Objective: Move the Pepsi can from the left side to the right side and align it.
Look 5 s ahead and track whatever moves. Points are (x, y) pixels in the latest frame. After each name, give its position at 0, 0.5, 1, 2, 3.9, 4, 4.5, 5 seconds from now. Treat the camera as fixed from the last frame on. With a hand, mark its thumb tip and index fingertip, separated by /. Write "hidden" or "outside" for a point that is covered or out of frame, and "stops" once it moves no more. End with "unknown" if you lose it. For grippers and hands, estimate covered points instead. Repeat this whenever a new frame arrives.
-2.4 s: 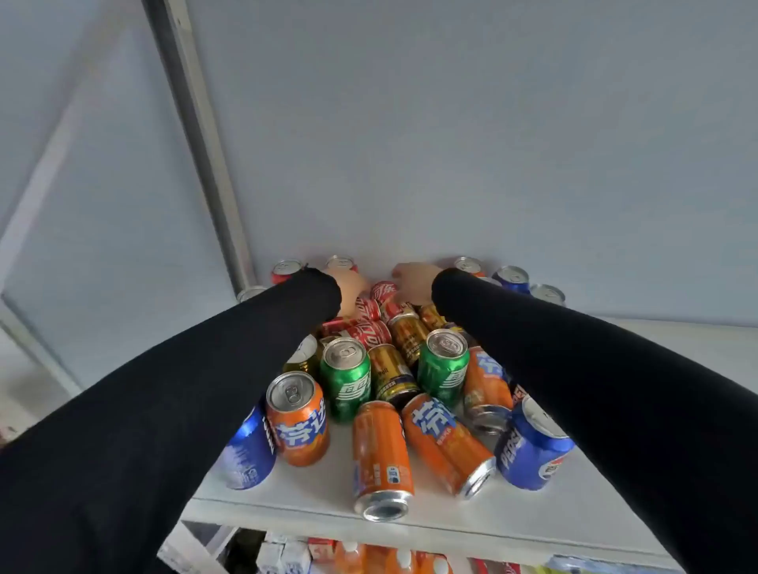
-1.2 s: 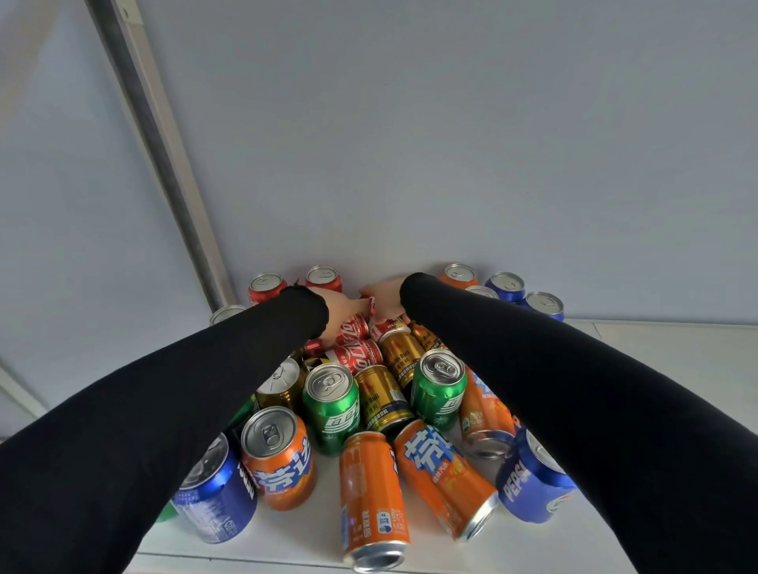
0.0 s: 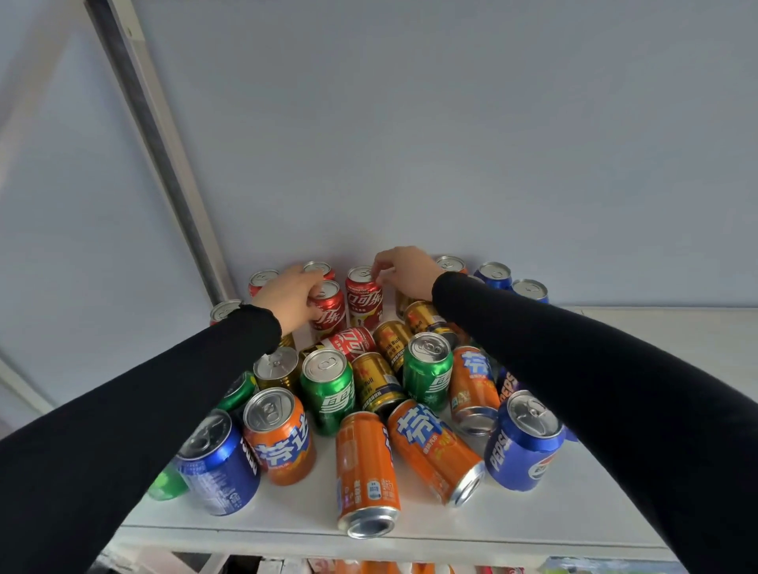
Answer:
red Coca-Cola can: (349, 343) (351, 339) (355, 337) (358, 324) (342, 320) stops
gold can: (428, 321) (423, 318) (421, 318) hidden (424, 305) stops
gold can: (394, 343) (394, 343) (394, 343) (391, 344) (394, 318) stops
orange Fanta can: (366, 473) (366, 473) (366, 473) (366, 473) (356, 473) (359, 472) (355, 430) hidden
orange Fanta can: (474, 388) (474, 388) (474, 388) (474, 388) (468, 387) (469, 387) (466, 366) (466, 357)
left hand: (320, 310)/(318, 293) (348, 350)/(354, 317) (346, 362)/(368, 319) (371, 345)/(364, 321) (387, 492)/(360, 424) (401, 502)/(368, 423) (359, 458)/(352, 425) (442, 435)/(429, 399)
right hand: (385, 276)/(376, 276) (424, 322)/(426, 308) (428, 332)/(411, 298) (384, 341)/(377, 324) (476, 399)/(475, 365) (475, 395)/(470, 358) (477, 366)/(469, 326) (513, 314)/(505, 314)

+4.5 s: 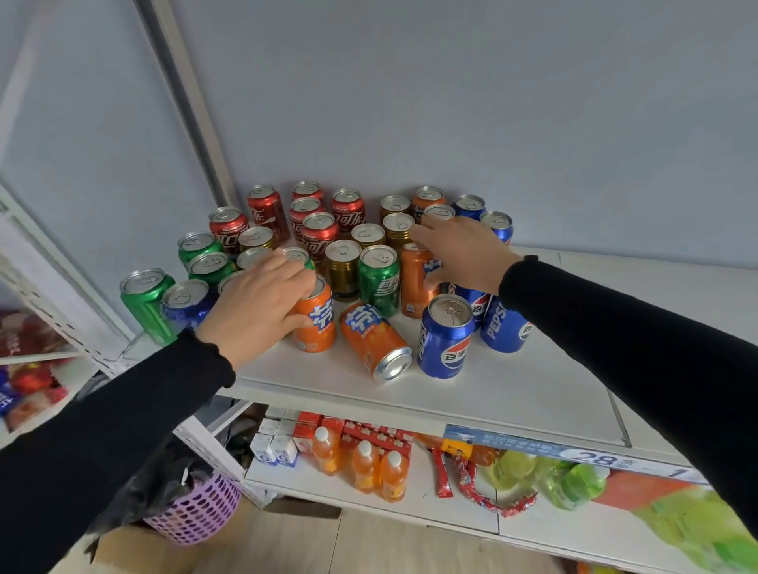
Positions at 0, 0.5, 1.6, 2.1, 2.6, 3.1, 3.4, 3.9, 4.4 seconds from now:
orange Fanta can: (375, 341) (375, 341) (379, 328) (370, 321) stops
green Sprite can: (446, 267) (446, 267) (482, 258) (475, 253) stops
blue Pepsi can: (445, 336) (445, 336) (445, 336) (445, 336) (448, 334) (483, 340) (682, 352) outside outside
blue Pepsi can: (507, 323) (507, 323) (507, 323) (507, 323) (514, 312) (542, 320) (746, 345) outside outside
left hand: (306, 330)/(298, 300) (365, 313)/(361, 286) (405, 339)/(377, 291) (381, 347)/(369, 312) (478, 351)/(427, 298) (519, 361)/(475, 312) (724, 386)/(683, 323) outside outside
right hand: (425, 278)/(423, 243) (462, 234)/(457, 235) (487, 275)/(469, 246) (499, 262)/(498, 247) (533, 300)/(523, 264) (538, 353)/(550, 315) (739, 379)/outside outside outside

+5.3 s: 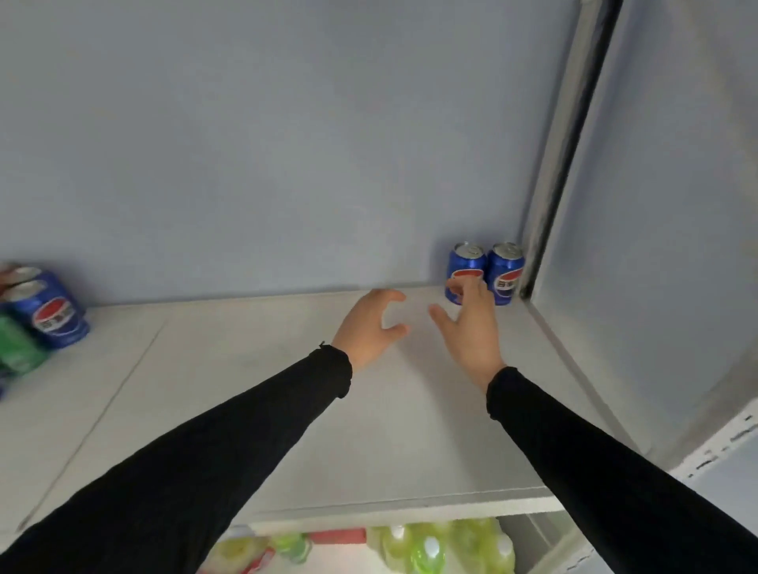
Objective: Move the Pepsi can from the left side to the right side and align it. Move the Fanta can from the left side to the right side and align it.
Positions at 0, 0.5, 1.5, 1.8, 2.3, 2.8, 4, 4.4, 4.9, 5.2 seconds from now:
blue Pepsi can: outside outside outside outside outside (311, 359) (479, 296) stops
blue Pepsi can: (50, 311) (50, 311) (44, 312) (62, 314) (99, 322) (405, 350) (520, 296) stops
left hand: (406, 326)/(403, 300) (32, 442)/(37, 419) outside outside outside (312, 388)/(311, 332) (489, 317)/(472, 273) (352, 346)/(352, 311) outside outside
right hand: (432, 309)/(449, 288) (74, 410)/(97, 368) (22, 336)/(77, 302) (39, 338)/(71, 310) (79, 344)/(117, 319) (383, 369)/(425, 344) (506, 314)/(533, 291) (399, 342)/(407, 307) outside outside

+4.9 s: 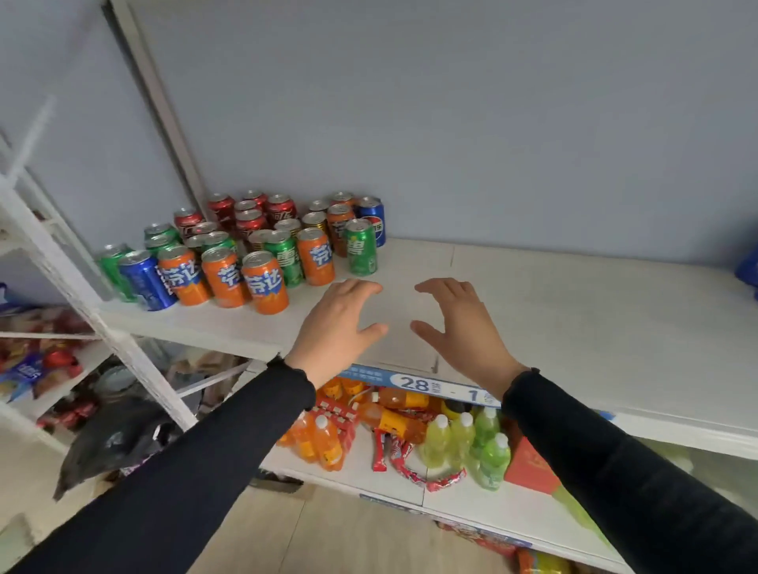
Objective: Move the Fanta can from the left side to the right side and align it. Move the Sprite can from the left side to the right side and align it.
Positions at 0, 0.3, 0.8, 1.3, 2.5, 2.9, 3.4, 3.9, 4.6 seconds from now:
orange Fanta can: (225, 277) (225, 277) (224, 274) (239, 270) (652, 288) (672, 253) (687, 246) stops
orange Fanta can: (265, 282) (265, 282) (266, 280) (284, 280) (746, 295) (735, 257) (727, 249) (733, 251) (733, 251)
left hand: (385, 321)/(381, 286) (267, 316)/(261, 283) (227, 292)/(201, 251) (246, 286)/(227, 247) (668, 311)/(655, 258) (688, 271)/(675, 230) (698, 265)/(692, 226) (646, 276)/(629, 237) (331, 320)/(320, 288)
right hand: (414, 322)/(418, 288) (303, 309)/(311, 276) (252, 303)/(280, 269) (266, 293)/(296, 272) (720, 302)/outside (714, 266)/(743, 252) (704, 262)/(736, 243) (689, 289)/(706, 254) (386, 321)/(389, 287)

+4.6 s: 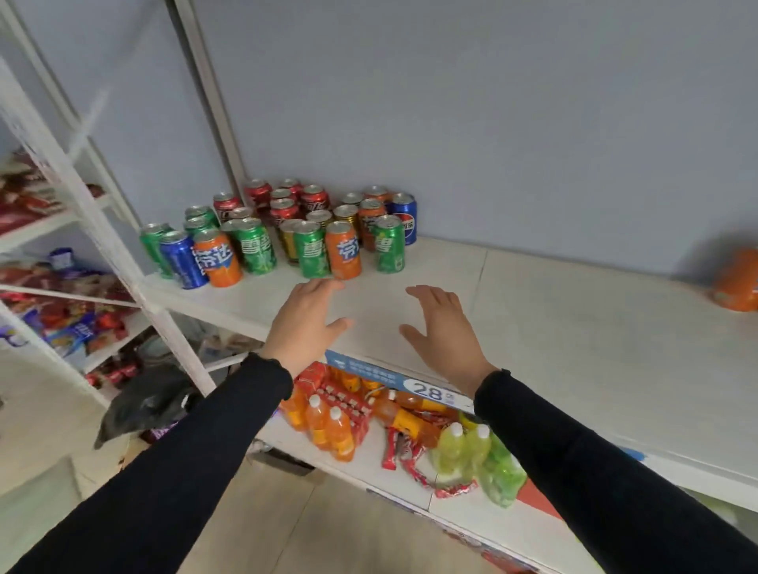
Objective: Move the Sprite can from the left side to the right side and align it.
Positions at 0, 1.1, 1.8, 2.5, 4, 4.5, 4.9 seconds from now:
green Sprite can: (255, 246) (261, 247) (303, 251) (622, 325) (645, 261) stops
green Sprite can: (311, 250) (309, 247) (347, 264) (705, 356) (697, 266) stops
left hand: (348, 317)/(341, 283) (260, 253)/(259, 213) (299, 265)/(310, 223) (625, 341)/(641, 296) (653, 269)/(652, 224) (463, 297)/(456, 277) (288, 309)/(284, 285)
right hand: (404, 325)/(411, 289) (294, 271)/(325, 252) (324, 280)/(359, 270) (664, 370)/(722, 367) (692, 298)/(720, 268) (511, 293)/(508, 276) (337, 301)/(343, 278)

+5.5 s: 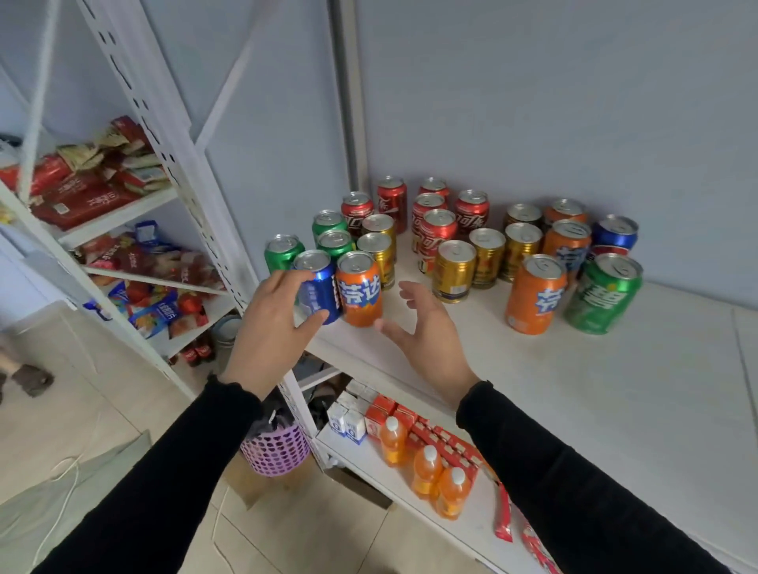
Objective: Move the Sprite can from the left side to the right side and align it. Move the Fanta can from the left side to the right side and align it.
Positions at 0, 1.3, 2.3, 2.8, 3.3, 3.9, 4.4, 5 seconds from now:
green Sprite can: (283, 254) (279, 230) (495, 334) (519, 337) outside outside outside outside
green Sprite can: (335, 245) (332, 228) (574, 369) (597, 368) outside outside outside outside
left hand: (322, 312)/(314, 275) (288, 236)/(285, 200) (504, 345)/(534, 301) (531, 365)/(541, 300) outside outside outside outside
right hand: (379, 320)/(400, 284) (334, 218)/(342, 206) (587, 356)/(617, 343) (548, 382)/(616, 376) outside outside outside outside

